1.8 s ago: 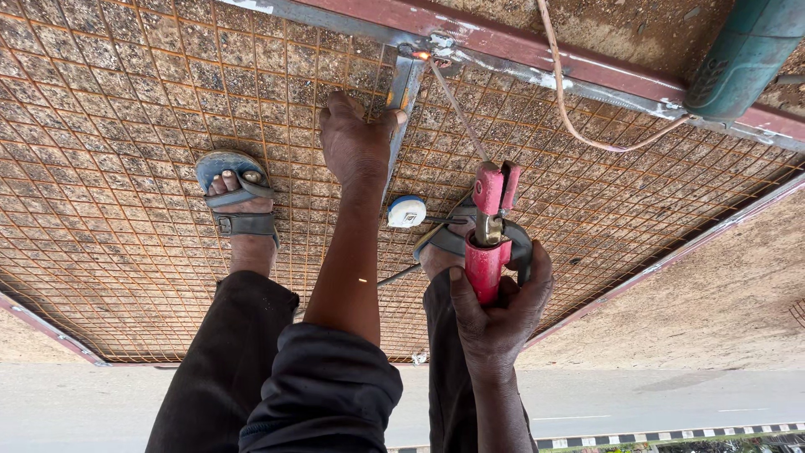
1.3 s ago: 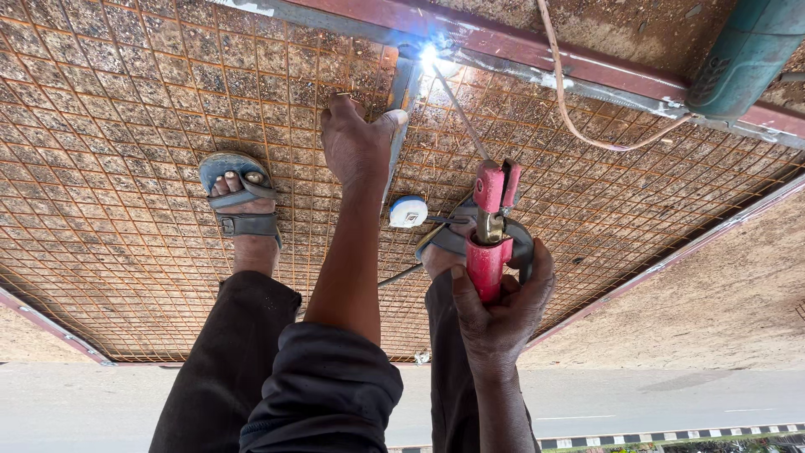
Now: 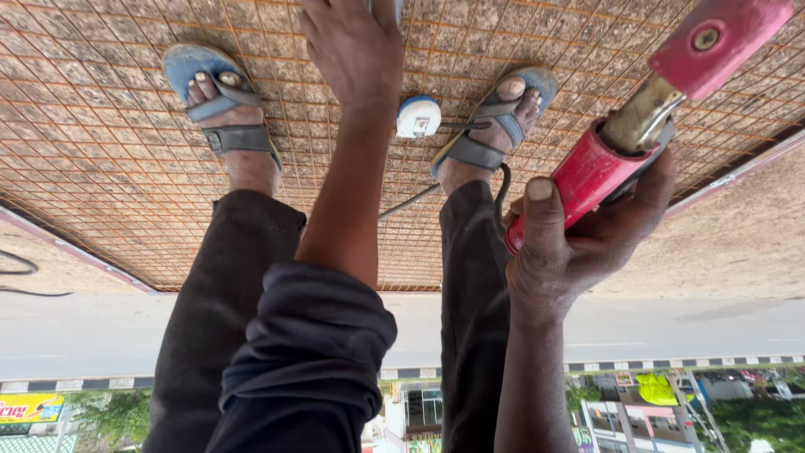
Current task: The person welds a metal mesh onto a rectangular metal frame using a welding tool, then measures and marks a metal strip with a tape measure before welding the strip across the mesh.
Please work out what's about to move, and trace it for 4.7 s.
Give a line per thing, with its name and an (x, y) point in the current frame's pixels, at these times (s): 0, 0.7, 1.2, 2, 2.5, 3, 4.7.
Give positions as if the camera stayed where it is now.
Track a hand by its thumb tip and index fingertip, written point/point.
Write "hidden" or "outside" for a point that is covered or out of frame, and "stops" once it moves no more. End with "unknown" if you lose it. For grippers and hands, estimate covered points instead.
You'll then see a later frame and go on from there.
red welding electrode holder: (639, 122) (644, 128) (567, 172) (581, 180) (699, 438) (605, 319) (488, 254)
white and blue tape measure: (418, 117) (376, 181) (336, 241) (413, 324) (404, 315) (435, 326) (411, 234)
right hand: (544, 183)/(658, 151) (548, 188)/(661, 158) (544, 172)/(630, 118) (553, 183)/(650, 159) (652, 440)/(701, 441) (564, 351)/(592, 323) (459, 282)/(502, 263)

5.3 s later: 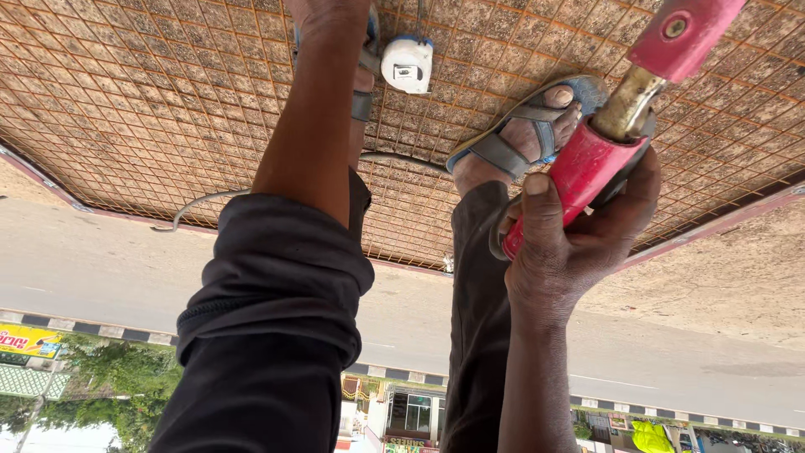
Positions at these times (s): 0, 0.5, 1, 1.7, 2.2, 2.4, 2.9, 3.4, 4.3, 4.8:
red welding electrode holder: (621, 116) (551, 113) (488, 108) (435, 112) (439, 120) (442, 116) (443, 110) (444, 108) (612, 64) (708, 33)
white and blue tape measure: (406, 64) (406, 64) (406, 64) (406, 64) (406, 64) (406, 64) (406, 64) (406, 64) (411, 46) hidden
right hand: (539, 178)/(639, 146) (498, 177)/(598, 138) (446, 171)/(547, 119) (410, 166)/(499, 109) (415, 169)/(504, 116) (416, 169)/(505, 113) (416, 164)/(507, 108) (418, 161)/(507, 106) (517, 141)/(649, 104) (593, 119)/(771, 90)

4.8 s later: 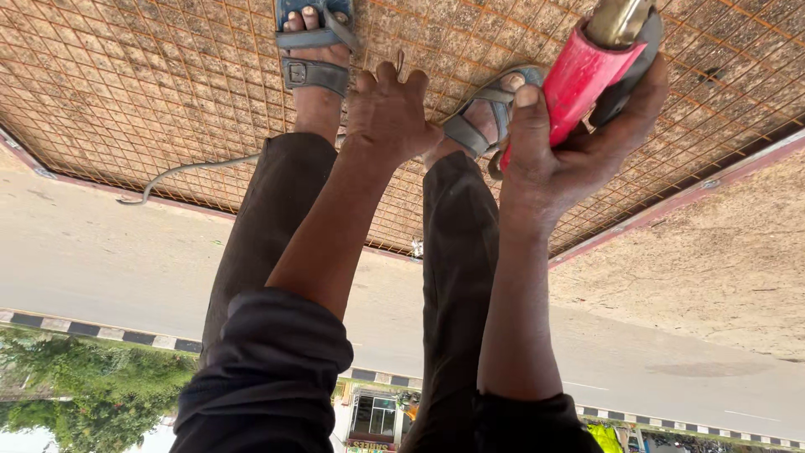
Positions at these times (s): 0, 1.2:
red welding electrode holder: (613, 28) outside
left hand: (438, 131)/(411, 88) (259, 288)/(256, 275)
right hand: (532, 89)/(656, 75) (418, 342)/(472, 355)

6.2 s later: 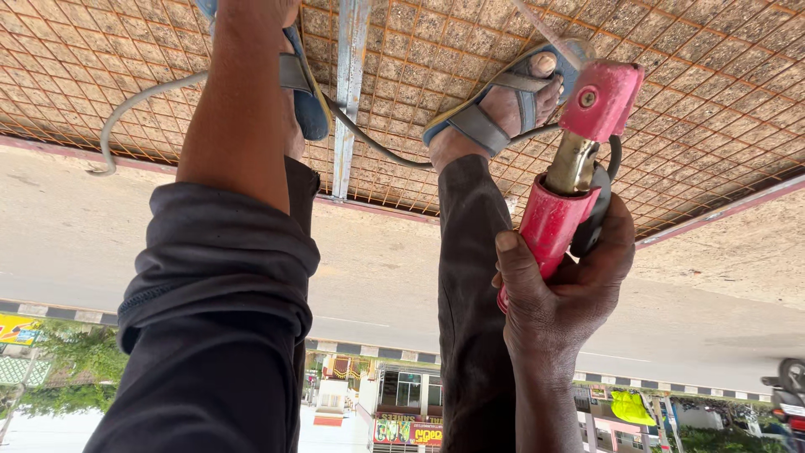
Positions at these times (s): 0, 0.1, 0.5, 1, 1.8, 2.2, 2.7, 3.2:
red welding electrode holder: (570, 170) (567, 169) (564, 159) (511, 179) (468, 121) (471, 117) (476, 115) (472, 110)
right hand: (506, 234)/(601, 191) (503, 233)/(599, 189) (501, 225)/(592, 183) (466, 230)/(576, 195) (437, 175)/(545, 128) (440, 169)/(535, 116) (444, 170)/(550, 118) (442, 168)/(542, 116)

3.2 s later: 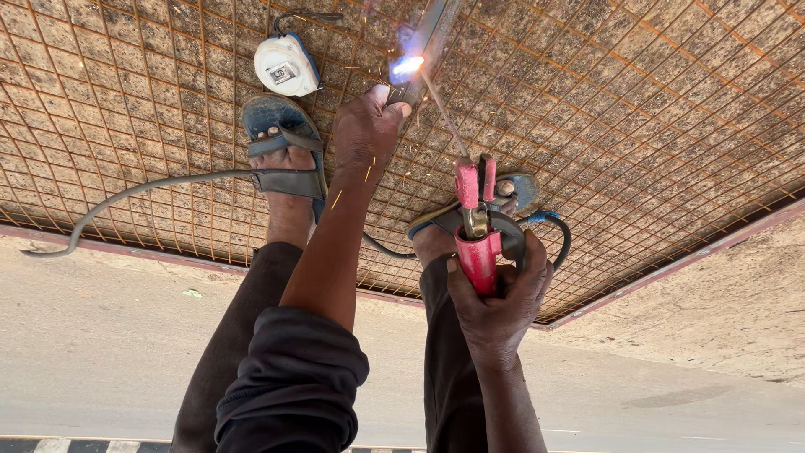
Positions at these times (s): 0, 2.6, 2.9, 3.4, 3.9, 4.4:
red welding electrode holder: (475, 224) (609, 297) (593, 285) (583, 301) (553, 308) (448, 335)
white and blue tape measure: (286, 65) hidden (317, 285) (293, 275) stops
right hand: (452, 265)/(526, 232) (605, 280)/(615, 279) (607, 270)/(598, 271) (592, 282)/(583, 289) (559, 279)/(554, 285) (452, 354)/(478, 326)

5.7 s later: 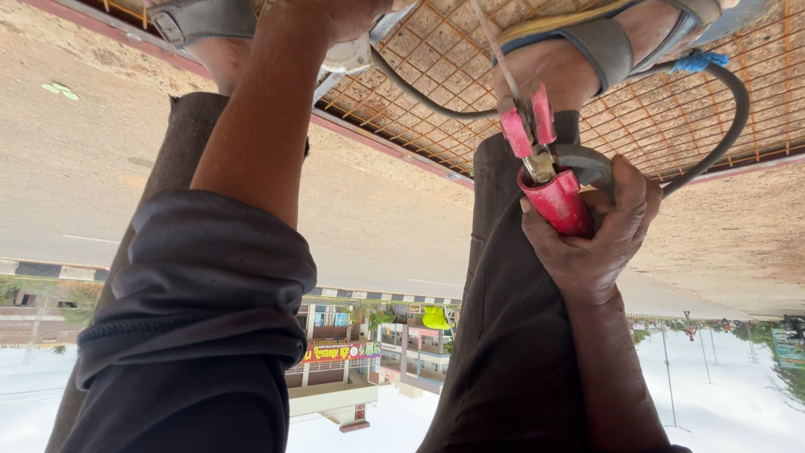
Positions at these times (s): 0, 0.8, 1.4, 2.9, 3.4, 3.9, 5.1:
red welding electrode holder: (542, 170) outside outside (491, 217) (482, 205) (341, 151) (368, 150)
white and blue tape measure: (347, 53) (168, 248) (432, 171) (421, 135) (421, 135) hidden hidden
left hand: (401, 1)/outside (130, 116)/(143, 112) (432, 113)/(420, 99) unknown
right hand: (532, 201)/(621, 164) outside (699, 247)/outside (471, 257)/(544, 213) (478, 246)/(511, 205) (382, 200)/(340, 143) (399, 184)/(362, 137)

